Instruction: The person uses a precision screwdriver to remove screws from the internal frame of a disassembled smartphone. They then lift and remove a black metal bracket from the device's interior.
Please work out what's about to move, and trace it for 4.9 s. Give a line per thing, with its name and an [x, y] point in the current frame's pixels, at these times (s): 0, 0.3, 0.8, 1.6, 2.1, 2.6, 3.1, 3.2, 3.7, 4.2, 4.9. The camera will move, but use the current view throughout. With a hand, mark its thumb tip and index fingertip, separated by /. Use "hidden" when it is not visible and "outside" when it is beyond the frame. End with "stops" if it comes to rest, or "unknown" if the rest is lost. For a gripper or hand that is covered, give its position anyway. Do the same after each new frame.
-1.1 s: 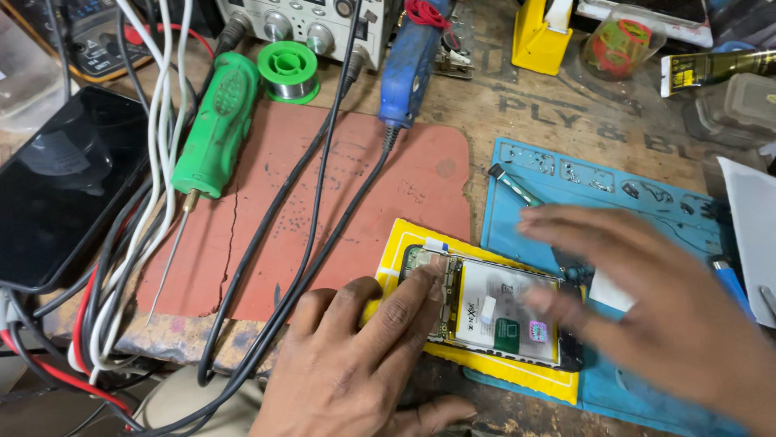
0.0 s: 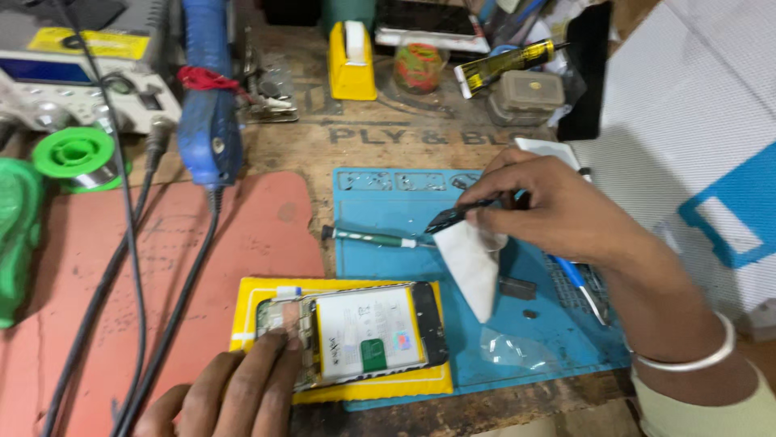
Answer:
black metal phone bracket: [458, 215] [471, 197] [363, 247] [348, 321] [337, 327] [322, 331] [319, 328] [311, 330] [310, 338] stops
white cloth: [470, 261] [417, 285] stops
left hand: [275, 374]/[283, 344] outside/[304, 333] [318, 401]/[315, 330] [321, 407]/[208, 305] [314, 405]/[232, 310] [314, 402]/[264, 343] [290, 429]/[292, 387] [290, 427]/[289, 383] [309, 409]/[284, 381] [323, 408]/[261, 359] [316, 398]/[265, 366]
right hand: [479, 221]/[466, 205] [496, 187]/[476, 182] [392, 256]/[376, 201] [374, 311]/[352, 276] [361, 324]/[334, 281] [343, 351]/[312, 294] [351, 348]/[325, 293] [334, 353]/[305, 295] [337, 362]/[301, 315] [351, 385]/[316, 343] [366, 407]/[319, 344]

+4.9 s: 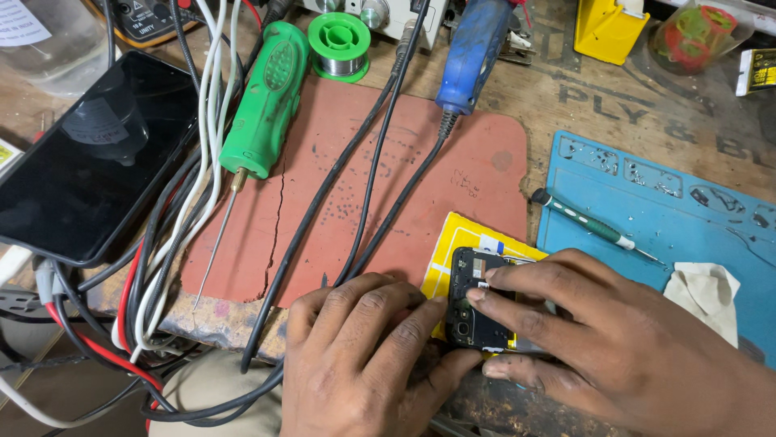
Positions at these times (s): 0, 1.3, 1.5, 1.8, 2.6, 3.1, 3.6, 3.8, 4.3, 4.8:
black metal phone bracket: [480, 300] [482, 298] [480, 298] [475, 297] [477, 298] [484, 301] [496, 309] [520, 308] [532, 272] [524, 274]
left hand: [467, 354]/[436, 303] [439, 364]/[457, 330] [435, 365]/[451, 334] [454, 343]/[447, 282] [437, 330]/[464, 237] [446, 339]/[452, 240] [428, 332]/[433, 243] [415, 335]/[434, 246] [433, 366]/[433, 328] [431, 375]/[450, 328]
right hand: [507, 386]/[479, 303] [534, 387]/[494, 345] [538, 389]/[492, 350] [525, 400]/[490, 337] [520, 394]/[498, 334] [517, 362]/[504, 282] [522, 363]/[518, 286] [567, 314]/[557, 256] [574, 272]/[558, 226] [563, 272]/[549, 228]

